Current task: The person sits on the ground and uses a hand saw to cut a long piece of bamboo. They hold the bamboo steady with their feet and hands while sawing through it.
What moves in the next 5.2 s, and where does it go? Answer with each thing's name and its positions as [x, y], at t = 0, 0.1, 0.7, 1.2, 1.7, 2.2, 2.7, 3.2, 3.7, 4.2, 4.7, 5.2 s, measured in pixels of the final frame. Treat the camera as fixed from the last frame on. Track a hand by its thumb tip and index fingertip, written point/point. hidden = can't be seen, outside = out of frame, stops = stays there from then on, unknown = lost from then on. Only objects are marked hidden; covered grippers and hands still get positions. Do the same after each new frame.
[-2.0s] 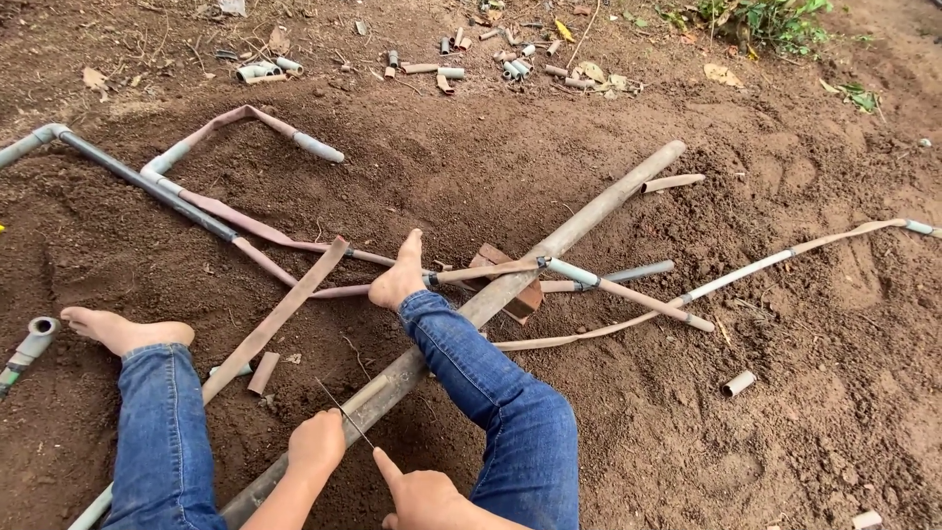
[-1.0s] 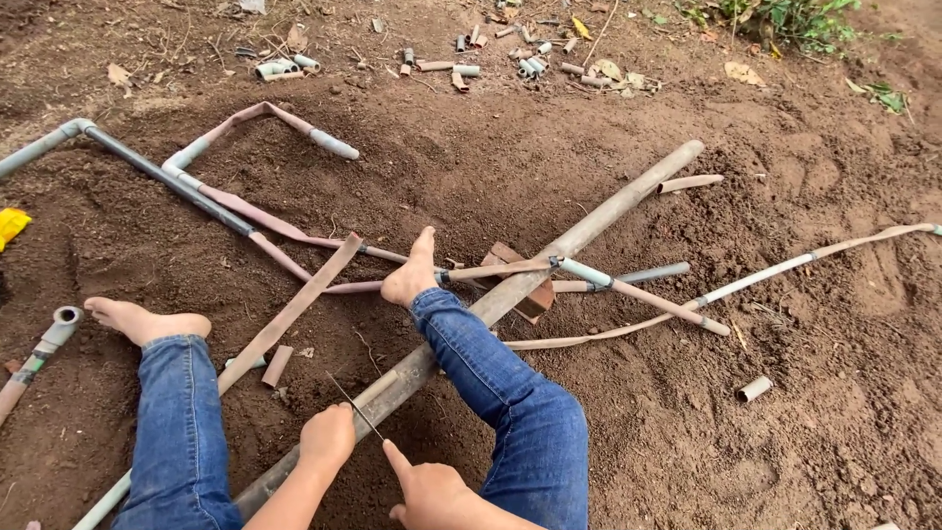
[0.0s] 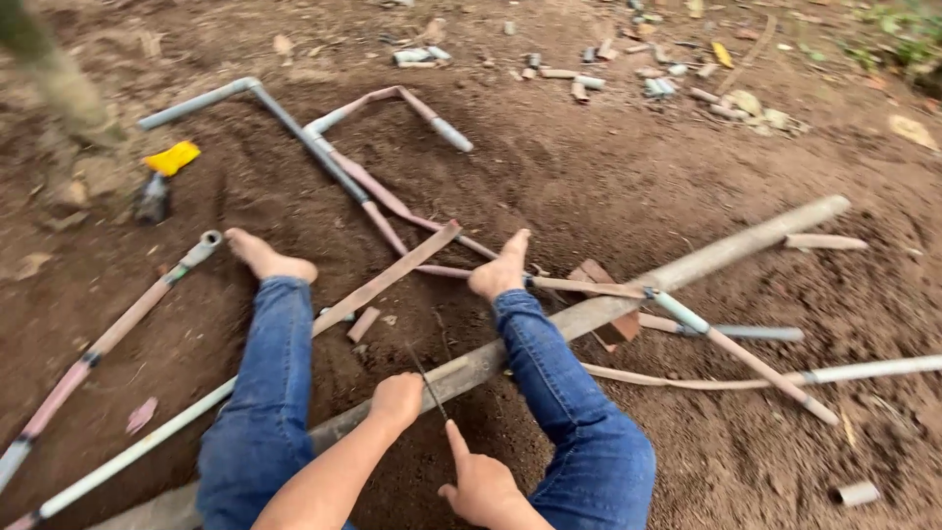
hand saw with black handle: [436, 399] [433, 398] [434, 395] [433, 397] [434, 414] [528, 350] [557, 353] [530, 327] [533, 355] [502, 369] [517, 390] [483, 394]
short tan tube piece: [430, 378] [430, 382] [435, 379] [437, 381] [424, 383] [373, 365] [404, 336] [458, 364] [454, 408] [434, 403] [437, 390] [457, 382]
left hand: [411, 396]/[409, 398] [410, 401]/[409, 405] [417, 402]/[414, 406] [421, 401]/[420, 401] [408, 404]/[407, 411] [367, 389]/[367, 377] [403, 363]/[394, 344] [448, 370]/[441, 365] [439, 413]/[442, 402] [425, 422]/[417, 407] [426, 405]/[421, 390] [453, 390]/[451, 389]
right hand: [449, 493]/[456, 422] [448, 480]/[454, 412] [452, 479]/[457, 412] [451, 482]/[454, 415] [455, 504]/[455, 433] [512, 456]/[554, 387] [534, 452]/[580, 391] [542, 371]/[549, 362] [540, 389]/[542, 389] [523, 401]/[528, 397] [524, 418]/[523, 399] [510, 451]/[504, 411]

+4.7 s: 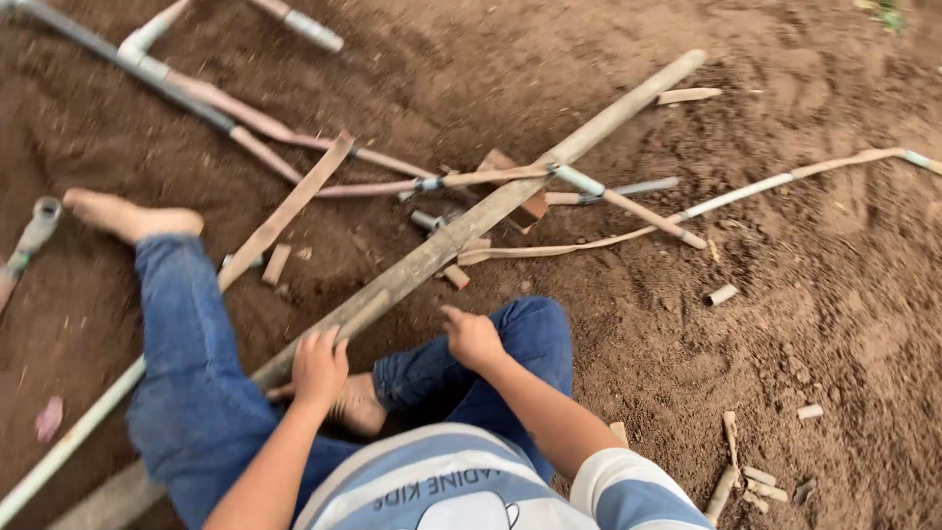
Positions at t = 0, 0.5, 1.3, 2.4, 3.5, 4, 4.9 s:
hand saw with black handle: [436, 303] [402, 316] [387, 329] [381, 334] [400, 340] stops
short tan tube piece: [353, 324] [374, 311] [371, 311] [366, 315] [379, 315] stops
left hand: [346, 341]/[336, 329] [371, 319]/[368, 319] [361, 331]/[362, 326] [353, 331]/[355, 342] [365, 327]/[363, 341] stops
right hand: [448, 328]/[444, 311] [440, 361]/[426, 326] [433, 370]/[410, 339] [420, 383]/[403, 342] [442, 399]/[427, 352] [437, 394]/[421, 350] [436, 393]/[419, 350]

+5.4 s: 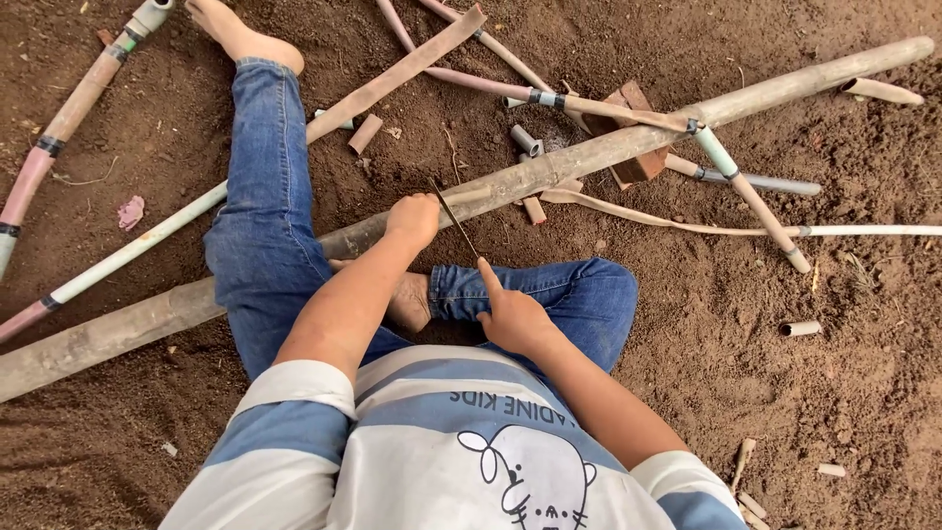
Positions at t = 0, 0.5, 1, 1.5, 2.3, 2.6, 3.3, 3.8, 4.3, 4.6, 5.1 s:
hand saw with black handle: [465, 237] [458, 234] [458, 236] [455, 229] [451, 228] [459, 236] [453, 235] stops
right hand: [485, 310]/[485, 261] [479, 304]/[479, 256] [474, 308]/[477, 259] [471, 300]/[473, 251] [469, 299]/[470, 251] [476, 305]/[479, 257] [467, 307]/[469, 259] [468, 294]/[470, 248] [468, 292]/[468, 246] [476, 305]/[474, 258] [469, 301]/[470, 254]

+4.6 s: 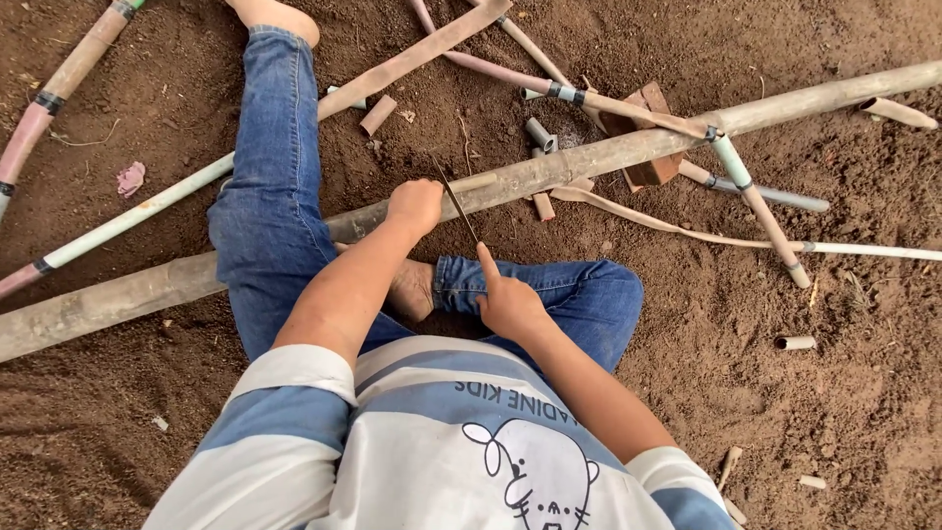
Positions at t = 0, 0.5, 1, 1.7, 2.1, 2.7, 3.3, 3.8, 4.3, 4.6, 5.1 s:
hand saw with black handle: [465, 221] [463, 217] [498, 218] [484, 233] [481, 231] [481, 227] [465, 210] [466, 211] [460, 211] stops
right hand: [484, 295]/[485, 247] [478, 291]/[480, 242] [504, 293]/[519, 245] [499, 277]/[495, 257] [506, 294]/[499, 254] [511, 292]/[501, 250] [492, 273]/[482, 231] [493, 273]/[485, 234] [489, 274]/[481, 236] [491, 288]/[483, 246] [484, 291]/[481, 239]

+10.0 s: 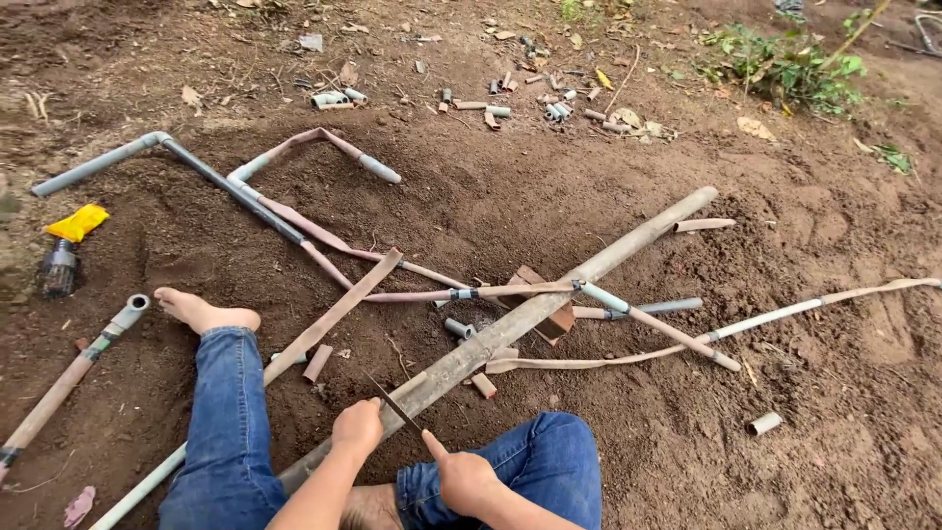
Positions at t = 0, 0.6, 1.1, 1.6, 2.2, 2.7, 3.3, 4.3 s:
right hand: [449, 476]/[431, 430] [444, 480]/[428, 433] [439, 483]/[424, 432] [435, 489]/[425, 431] [438, 503]/[429, 438] [444, 504]/[433, 441] [436, 486]/[428, 426] [440, 503]/[431, 436]

